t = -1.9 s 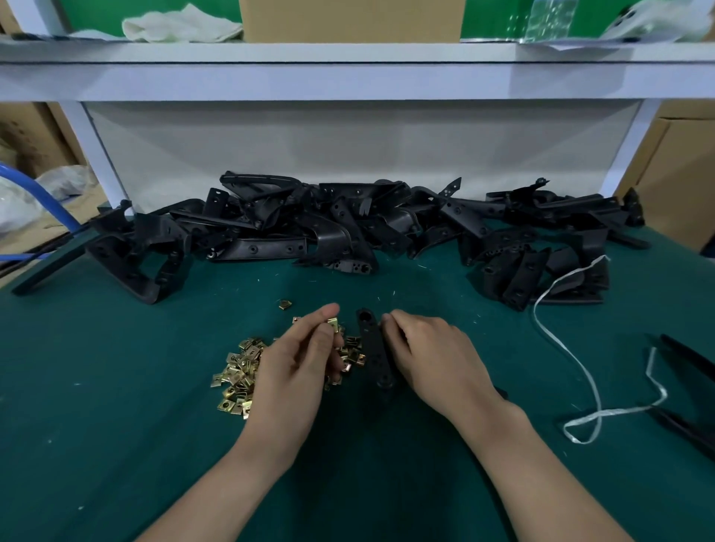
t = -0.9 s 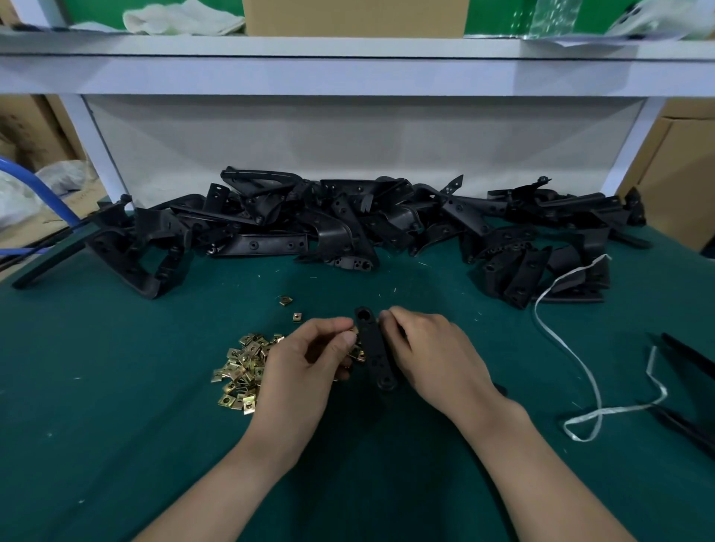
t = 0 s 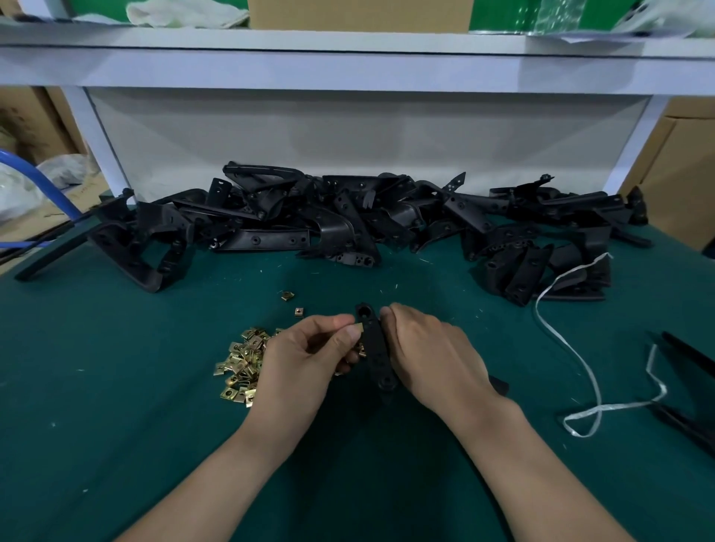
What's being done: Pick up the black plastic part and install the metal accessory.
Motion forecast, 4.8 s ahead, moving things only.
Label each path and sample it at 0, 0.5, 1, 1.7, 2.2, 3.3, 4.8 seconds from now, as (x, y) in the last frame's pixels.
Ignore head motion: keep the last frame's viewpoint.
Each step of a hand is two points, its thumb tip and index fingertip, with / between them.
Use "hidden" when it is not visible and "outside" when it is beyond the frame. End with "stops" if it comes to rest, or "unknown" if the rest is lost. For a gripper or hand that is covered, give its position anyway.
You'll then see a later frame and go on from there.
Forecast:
black plastic bracket: (378, 350) (379, 351) (380, 350) (377, 357) (383, 342) (380, 342) (422, 319)
brass clip nut: (359, 327) (360, 328) (359, 329) (364, 333) (375, 315) (373, 317) (409, 296)
left hand: (354, 328)/(355, 322) (353, 329)/(359, 323) (352, 335)/(377, 339) (355, 337)/(374, 349) (335, 308)/(354, 317) (329, 322)/(325, 328) (361, 335)/(375, 321)
right hand: (376, 325)/(391, 336) (384, 325)/(391, 329) (376, 325)/(387, 332) (368, 343)/(387, 338) (391, 311)/(403, 327) (393, 303)/(405, 331) (405, 305)/(401, 340)

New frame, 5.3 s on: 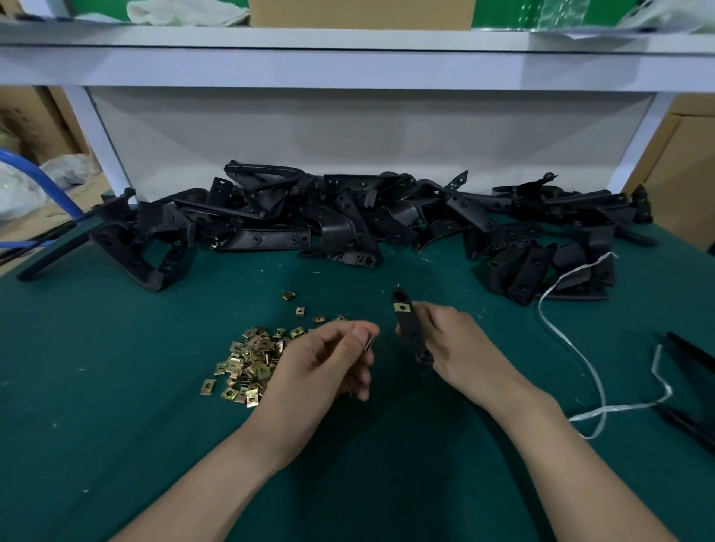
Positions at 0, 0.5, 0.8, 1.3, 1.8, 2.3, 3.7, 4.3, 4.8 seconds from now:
black plastic bracket: (412, 332) (405, 337) (405, 335) (397, 339) (393, 340) (393, 339) (379, 352) (373, 362) (375, 360)
brass clip nut: (402, 307) (397, 312) (398, 309) (390, 313) (385, 314) (385, 313) (389, 322) (372, 320) (373, 318)
brass clip nut: (370, 341) (389, 350) (391, 350) (383, 351) (384, 351) hidden hidden (337, 325) (337, 322)
left hand: (363, 333)/(381, 336) (378, 354)/(392, 337) (381, 353)/(393, 353) (376, 344)/(383, 363) (376, 340)/(383, 361) (380, 337)/(389, 365) (361, 325)/(374, 306) (333, 303)/(344, 312) (311, 300)/(338, 315)
right hand: (409, 306)/(407, 341) (412, 307)/(418, 334) (413, 307)/(421, 330) (407, 304)/(417, 326) (405, 307)/(413, 323) (412, 312)/(415, 316) (338, 344)/(335, 385) (364, 336)/(363, 306) (369, 331)/(365, 307)

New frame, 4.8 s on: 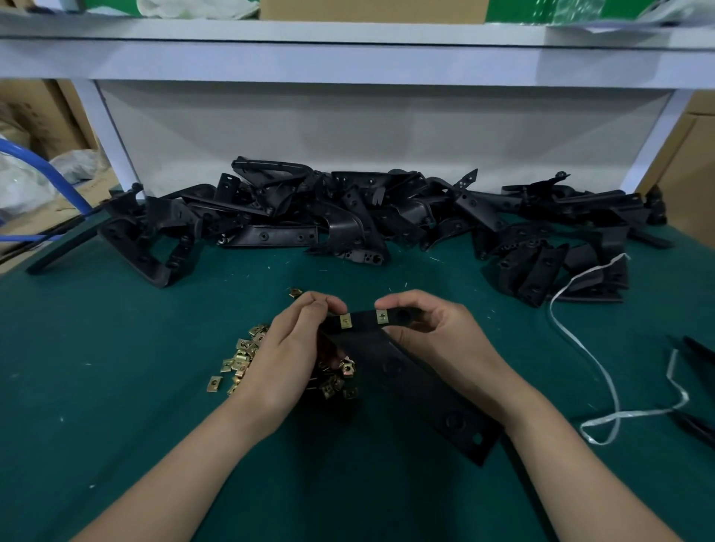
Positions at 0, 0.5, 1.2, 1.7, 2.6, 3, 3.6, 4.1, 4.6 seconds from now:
black plastic bracket: (383, 360) (367, 328) (369, 323) (369, 319) (374, 264) (371, 263) (366, 264) (390, 272) outside
brass clip nut: (382, 317) (386, 278) (391, 275) (387, 279) (391, 288) (388, 290) (385, 294) (401, 303) outside
brass clip nut: (345, 321) (343, 279) (351, 286) (345, 287) (351, 293) (348, 294) (344, 298) (361, 308) outside
left hand: (319, 298)/(346, 314) (321, 269)/(345, 276) (350, 283)/(351, 288) (352, 292)/(346, 292) (356, 308)/(359, 280) (351, 308)/(350, 279) (345, 311)/(345, 279) (358, 322)/(359, 291) outside
right hand: (379, 330)/(374, 306) (387, 297)/(381, 264) (389, 282)/(385, 268) (383, 288)/(380, 276) (375, 301)/(376, 252) (372, 304)/(376, 263) (369, 308)/(374, 272) (385, 315)/(389, 287) outside

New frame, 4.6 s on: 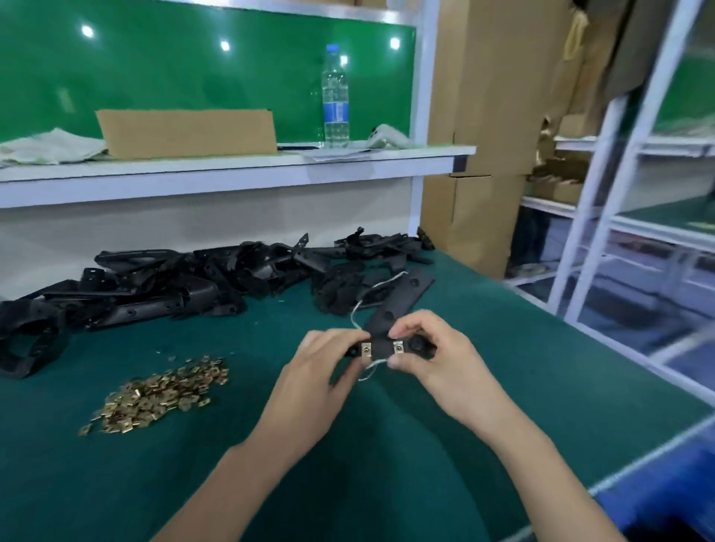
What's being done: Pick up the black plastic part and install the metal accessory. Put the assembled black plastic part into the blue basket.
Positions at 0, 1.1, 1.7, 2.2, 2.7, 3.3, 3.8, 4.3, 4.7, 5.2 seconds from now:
black plastic bracket: (199, 293) (199, 293) (199, 293) (199, 293) (199, 293) (199, 293) (200, 301) (264, 246) (276, 335) (269, 360)
pile of brass clip nuts: (159, 394) (159, 394) (165, 388) (172, 379) (173, 372) (178, 360) stops
left hand: (366, 360)/(369, 337) (426, 430)/(445, 382) (191, 402)/(137, 372) (193, 383)/(185, 359) (195, 372)/(191, 366) (191, 359)/(188, 364) (191, 360)/(187, 363) (188, 361)/(185, 362) (181, 359)/(178, 360) (182, 360)/(185, 357)
right hand: (387, 362)/(389, 337) (432, 410)/(428, 364) (195, 375)/(213, 347) (179, 352)/(179, 344) (194, 337)/(186, 328) (208, 299)/(214, 276) (206, 304)/(214, 301) (243, 230)/(248, 236) (240, 329)/(245, 322) (236, 317)/(244, 339)

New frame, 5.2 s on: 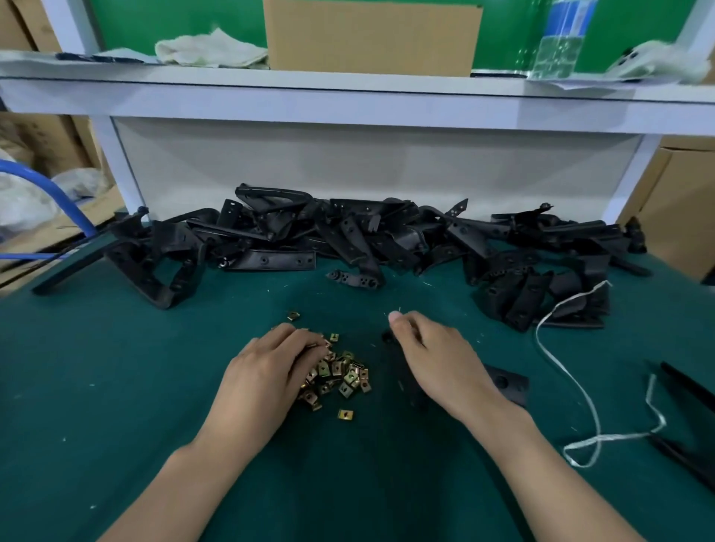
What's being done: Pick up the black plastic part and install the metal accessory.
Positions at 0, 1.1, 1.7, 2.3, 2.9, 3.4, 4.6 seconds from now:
black plastic bracket: (411, 367) (413, 380) (422, 371) (424, 379) (425, 375) (425, 375) (401, 382)
brass clip nut: hidden hidden hidden (363, 344) (357, 339) (369, 343) (374, 356)
left hand: (322, 353)/(322, 346) (327, 355)/(329, 344) (432, 419)/(433, 418) (355, 347)/(369, 346) (351, 340)/(363, 348) (365, 346)/(372, 351) (365, 346)/(371, 363)
right hand: (394, 311)/(391, 337) (413, 316)/(404, 347) (424, 314)/(425, 350) (425, 318)/(418, 350) (426, 315)/(423, 352) (426, 316)/(417, 351) (401, 312)/(392, 348)

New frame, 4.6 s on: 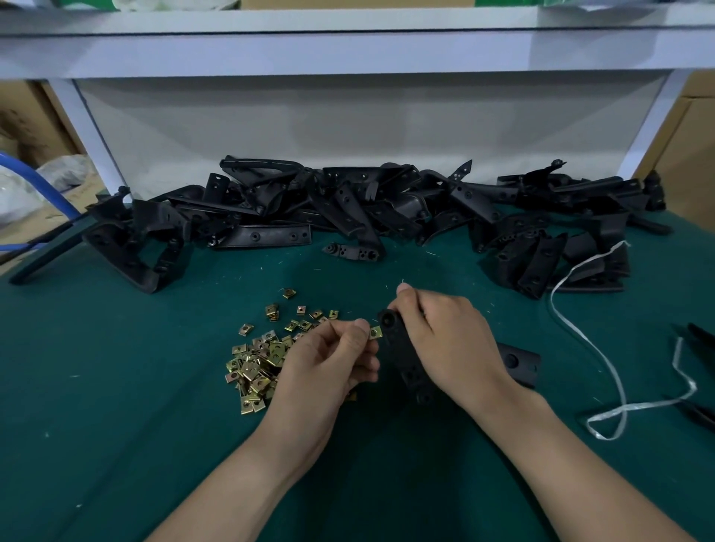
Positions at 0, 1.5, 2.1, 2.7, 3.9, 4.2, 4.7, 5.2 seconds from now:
black plastic bracket: (407, 358) (399, 357) (413, 348) (441, 348) (422, 386) (424, 384) (421, 389) (430, 382)
brass clip nut: (375, 332) (383, 333) (399, 327) (425, 325) (398, 370) (400, 367) (399, 372) (405, 365)
left hand: (365, 321)/(373, 339) (377, 339)/(392, 349) (385, 337)/(401, 352) (431, 379)/(427, 376) (355, 324)/(358, 316) (351, 325)/(359, 314) (347, 319)/(356, 308) (332, 316)/(346, 304)
right hand: (404, 282)/(396, 322) (395, 281)/(384, 320) (406, 273)/(401, 310) (436, 282)/(448, 324) (365, 323)/(358, 326) (363, 325)/(357, 328) (359, 325)/(352, 327) (363, 318)/(360, 318)

